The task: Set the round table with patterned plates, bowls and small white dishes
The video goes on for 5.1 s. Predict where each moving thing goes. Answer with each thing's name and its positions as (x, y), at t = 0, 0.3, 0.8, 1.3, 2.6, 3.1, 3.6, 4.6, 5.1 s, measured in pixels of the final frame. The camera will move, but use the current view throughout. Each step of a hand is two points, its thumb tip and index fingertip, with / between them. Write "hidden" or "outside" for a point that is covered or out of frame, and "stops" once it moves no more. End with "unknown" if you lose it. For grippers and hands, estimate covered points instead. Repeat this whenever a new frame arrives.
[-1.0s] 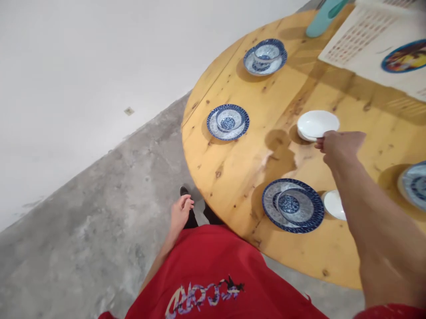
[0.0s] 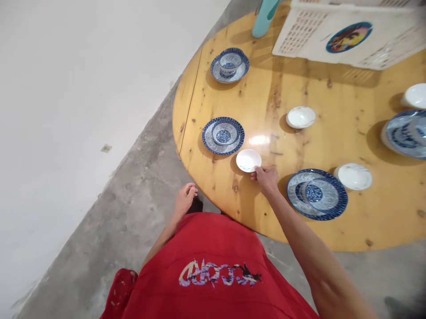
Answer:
small white dish: (301, 117) (301, 117) (301, 117) (301, 117) (301, 117) (301, 117) (277, 104) (226, 103) (224, 101)
left hand: (195, 188)/(196, 187) (192, 185)/(194, 184) (190, 182)/(192, 182) (188, 181)/(189, 181) (157, 180)/(159, 181) (151, 155)/(153, 159) (165, 132)/(168, 136) (174, 115)/(177, 118) (170, 111)/(174, 114)
right hand: (255, 168)/(252, 171) (255, 168)/(252, 171) (252, 167)/(248, 170) (253, 164)/(248, 170) (289, 145)/(285, 145) (293, 128)/(290, 126) (274, 116)/(272, 113) (228, 110)/(227, 109) (225, 109)/(222, 108)

